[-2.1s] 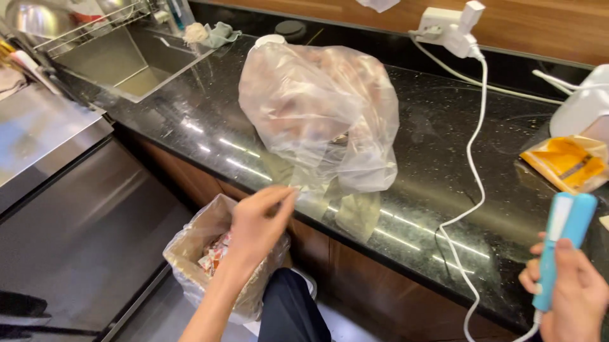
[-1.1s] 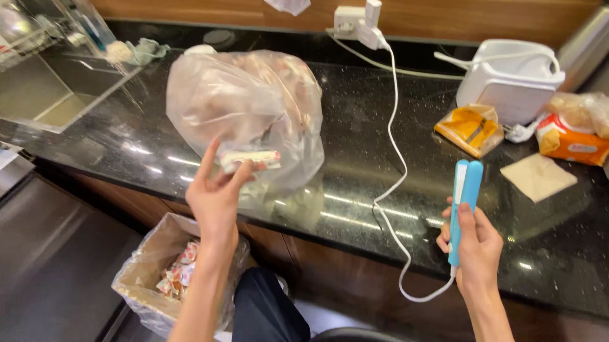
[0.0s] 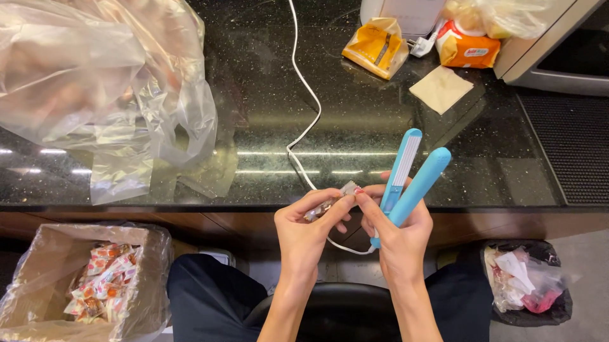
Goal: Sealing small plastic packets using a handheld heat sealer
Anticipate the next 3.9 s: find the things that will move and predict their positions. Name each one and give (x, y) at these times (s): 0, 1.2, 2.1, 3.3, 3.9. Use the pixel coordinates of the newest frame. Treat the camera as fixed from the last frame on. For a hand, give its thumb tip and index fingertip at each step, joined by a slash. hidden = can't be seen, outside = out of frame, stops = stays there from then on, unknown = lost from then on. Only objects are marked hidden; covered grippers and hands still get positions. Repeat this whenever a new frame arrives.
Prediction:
blue handheld heat sealer: (403, 188) (366, 194) (362, 199) (363, 204) (372, 196)
small orange-patterned snack packet: (331, 201) (327, 188) (325, 190) (326, 196) (321, 204)
left hand: (354, 200)/(345, 193) (337, 187)/(308, 155) (339, 188)/(311, 152) (363, 203)/(355, 193) (350, 213)/(343, 186)
right hand: (355, 195)/(379, 176) (384, 196)/(349, 211) (364, 193)/(346, 203) (371, 201)/(361, 227) (380, 203)/(353, 207)

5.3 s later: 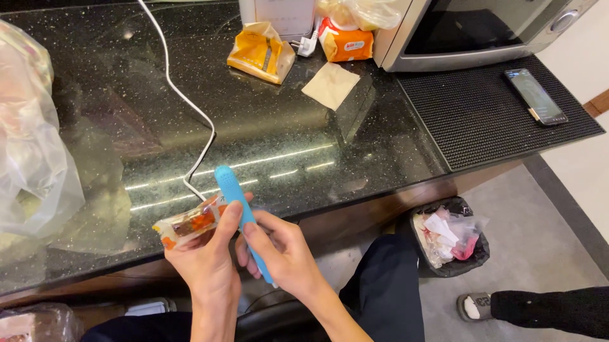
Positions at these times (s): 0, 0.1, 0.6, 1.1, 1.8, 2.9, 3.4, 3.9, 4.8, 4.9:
blue handheld heat sealer: (243, 221) (241, 225) (224, 226) (248, 220) (267, 212) (270, 212) (271, 212) (271, 212) (284, 198) (285, 198)
small orange-patterned snack packet: (190, 224) (187, 226) (170, 236) (198, 224) (224, 202) (225, 204) (227, 204) (227, 203) (238, 217) (238, 219)
left hand: (237, 204)/(230, 206) (234, 206)/(230, 207) (218, 210)/(208, 212) (243, 207)/(231, 201) (227, 200)/(230, 187) (242, 204)/(225, 178) (244, 201)/(227, 177) (244, 202)/(227, 178) (241, 204)/(240, 195) (239, 207)/(239, 199)
right hand: (245, 229)/(238, 239) (242, 231)/(236, 243) (229, 231)/(226, 248) (243, 224)/(236, 238) (266, 206)/(249, 225) (270, 205)/(256, 227) (271, 206)/(258, 226) (270, 205)/(256, 226) (282, 197)/(263, 194) (284, 197)/(266, 195)

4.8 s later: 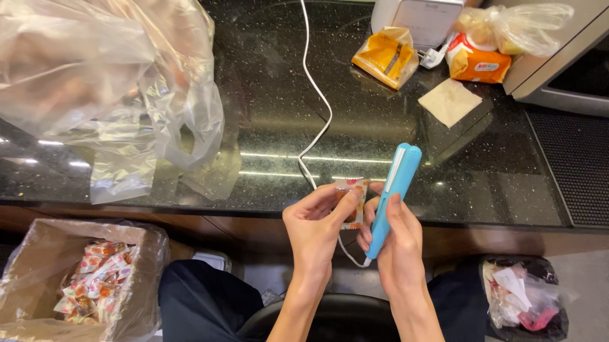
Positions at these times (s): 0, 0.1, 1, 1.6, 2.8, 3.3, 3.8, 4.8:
blue handheld heat sealer: (393, 198) (393, 198) (375, 199) (379, 187) (411, 208) (425, 209) (428, 207) (434, 206)
small orange-patterned snack packet: hidden hidden hidden hidden (349, 191) (359, 209) (358, 214) (348, 213)
left hand: (358, 191)/(358, 183) (355, 193)/(356, 186) (139, 140)/(151, 132) (152, 52)/(153, 40) (328, 196)/(324, 184) (344, 212)/(352, 201) (366, 217)/(371, 209) (361, 216)/(350, 183)
right hand: (394, 196)/(370, 189) (396, 196)/(371, 190) (367, 198)/(356, 190) (369, 188)/(359, 182) (360, 217)/(384, 212) (377, 209)/(396, 206) (373, 211)/(393, 204) (378, 206)/(399, 199)

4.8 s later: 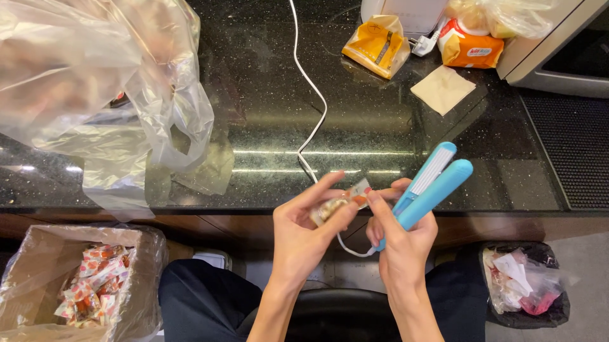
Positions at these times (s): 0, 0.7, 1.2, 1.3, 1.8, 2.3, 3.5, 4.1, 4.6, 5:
blue handheld heat sealer: (426, 192) (355, 202) (353, 204) (352, 204) (357, 206) (359, 207) stops
small orange-patterned snack packet: (341, 203) (319, 190) (315, 190) (314, 191) (320, 191) (322, 191) (324, 191) (328, 191) stops
left hand: (353, 205)/(341, 172) (325, 185)/(299, 150) (326, 185)/(301, 151) (326, 186)/(301, 152) (343, 196)/(302, 150) (344, 195)/(306, 151) (345, 195)/(313, 155) (341, 195)/(316, 156) (343, 197)/(316, 156) (348, 200)/(316, 155)
right hand: (370, 194)/(392, 187) (365, 199)/(335, 199) (351, 202)/(338, 201) (351, 202)/(338, 199) (360, 197)/(341, 206) (363, 195)/(338, 202) (366, 193)/(342, 205) (370, 192)/(345, 207) stops

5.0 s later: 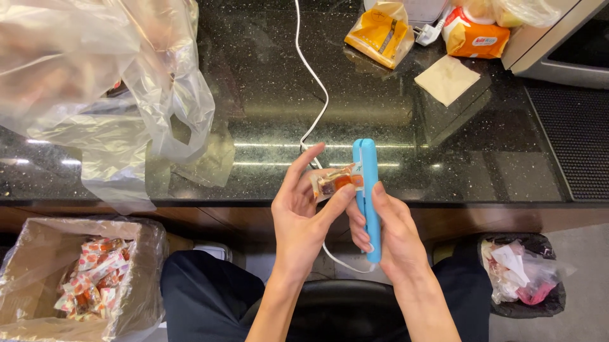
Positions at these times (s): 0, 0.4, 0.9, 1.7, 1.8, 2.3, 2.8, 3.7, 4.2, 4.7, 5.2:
blue handheld heat sealer: (368, 198) (375, 195) (388, 203) (407, 196) (401, 196) (359, 193) (335, 192) (351, 190) (387, 176) (399, 181) (408, 184)
small orange-patterned snack packet: (336, 181) (344, 184) (353, 198) (380, 193) (374, 192) (325, 190) (298, 194) (312, 187) (347, 188) (364, 204) (325, 213)
left hand: (355, 191)/(322, 144) (379, 199)/(365, 168) (395, 197)/(385, 185) (408, 195)/(400, 174) (400, 192)/(393, 175) (349, 186)/(343, 175) (321, 187)/(312, 170) (336, 182)/(316, 151) (357, 186)/(355, 175) (367, 189)/(363, 187) (303, 201)/(303, 196)
right hand: (375, 181)/(349, 203) (378, 194)/(356, 197) (391, 205)/(365, 203) (407, 202)/(388, 197) (403, 200)/(384, 204) (363, 194)/(347, 208) (336, 193)/(325, 207) (352, 190)/(340, 204) (391, 185)/(370, 167) (401, 189)/(379, 172) (402, 206)/(394, 180)

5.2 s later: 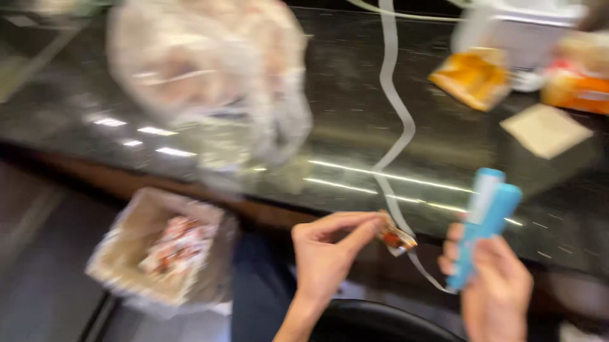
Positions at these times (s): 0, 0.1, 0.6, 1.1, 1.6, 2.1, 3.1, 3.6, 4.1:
blue handheld heat sealer: (481, 228) (476, 221) (425, 211) (423, 210) (443, 215) (455, 217) (504, 231) (464, 218) (423, 220)
small orange-patterned snack packet: (395, 236) (306, 218) hidden hidden hidden hidden hidden hidden hidden
small orange-patterned snack packet: hidden hidden hidden hidden (315, 184) (416, 212) (430, 238) (407, 200) (390, 196)
left hand: (375, 220)/(376, 215) (288, 212)/(288, 206) (214, 129)/(219, 131) (232, 86)/(234, 84) (308, 160)/(309, 170) (420, 193)/(420, 192) (439, 244)/(438, 201) (415, 207)/(403, 175) (408, 198)/(385, 161)
right hand: (472, 248)/(466, 221) (475, 239)/(460, 216) (424, 219)/(410, 199) (420, 219)/(409, 198) (436, 226)/(423, 204) (414, 224)/(426, 214) (446, 220)/(469, 220) (454, 220)/(433, 220) (441, 225)/(404, 225)

